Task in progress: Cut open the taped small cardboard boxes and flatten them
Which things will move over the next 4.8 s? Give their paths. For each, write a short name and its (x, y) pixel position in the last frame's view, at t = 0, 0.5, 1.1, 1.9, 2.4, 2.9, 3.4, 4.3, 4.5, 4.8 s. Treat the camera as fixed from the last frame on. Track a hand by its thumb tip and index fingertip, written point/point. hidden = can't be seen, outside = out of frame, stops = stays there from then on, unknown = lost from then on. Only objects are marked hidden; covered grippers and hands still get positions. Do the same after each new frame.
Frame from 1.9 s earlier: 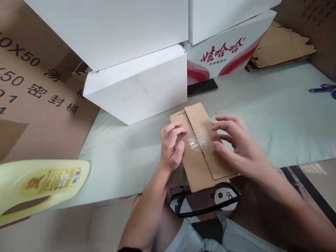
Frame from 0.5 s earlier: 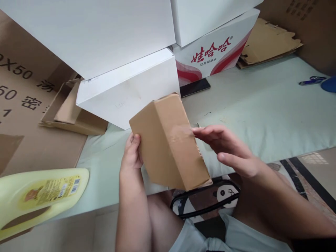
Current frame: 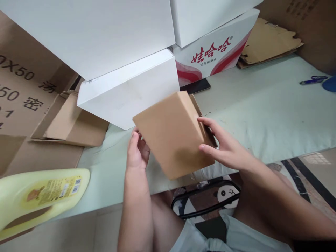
small brown cardboard box: (174, 134) (176, 142) (181, 138) (193, 136) (193, 136) (192, 136) (193, 137) (198, 140) (203, 141) (204, 140)
white utility knife: (205, 133) (205, 133) (214, 120) (263, 150) (225, 148) (218, 146) (220, 143) (255, 158) (277, 144) (237, 111)
left hand: (135, 130)/(144, 127) (160, 141)/(155, 126) (166, 141)/(165, 126) (187, 144)/(186, 127) (188, 144)/(188, 128) (188, 145)/(188, 129) (190, 146)/(190, 130) (193, 147)/(191, 132) (190, 146)/(189, 133) (189, 147)/(189, 133)
right hand: (195, 146)/(195, 121) (203, 135)/(203, 133) (212, 131)/(207, 119) (210, 137)/(217, 140) (203, 138)/(200, 136) (199, 136)/(199, 136) (197, 133)/(198, 132) (219, 155)/(228, 161) (250, 136)/(253, 143) (229, 117)/(233, 110)

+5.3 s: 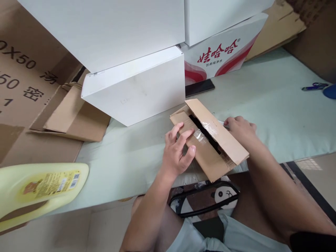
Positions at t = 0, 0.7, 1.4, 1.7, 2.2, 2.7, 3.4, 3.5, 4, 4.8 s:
right hand: (223, 129)/(224, 126) (221, 127)/(221, 126) (217, 127)/(216, 124) (218, 128)/(216, 124) (218, 127)/(217, 124) (216, 128)/(215, 125) stops

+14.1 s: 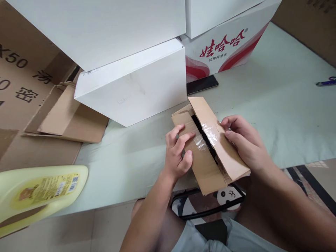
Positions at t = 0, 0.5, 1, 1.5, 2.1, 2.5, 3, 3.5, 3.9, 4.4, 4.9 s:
left hand: (189, 150)/(194, 136) (189, 150)/(194, 135) (190, 150)/(194, 136) (189, 150)/(193, 135) (190, 151)/(194, 135) (190, 151)/(194, 135) (190, 151)/(194, 135) (190, 151)/(194, 135) (190, 151)/(194, 135) (190, 151)/(198, 137) (193, 160)/(210, 144)
right hand: (223, 132)/(222, 129) (222, 132)/(222, 129) (223, 133)/(222, 128) (223, 133)/(221, 129) (223, 132)/(222, 128) (223, 132)/(221, 128) (224, 133)/(222, 129) (223, 133)/(221, 128) (222, 133)/(219, 128) (224, 155)/(211, 149) (226, 153)/(214, 147)

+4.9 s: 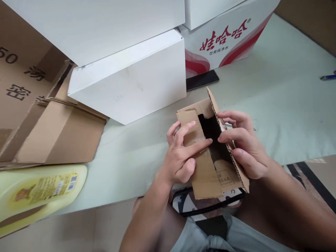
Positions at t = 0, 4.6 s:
small brown cardboard box: (211, 148) (184, 128)
left hand: (194, 158)/(211, 141) (146, 137)/(144, 134)

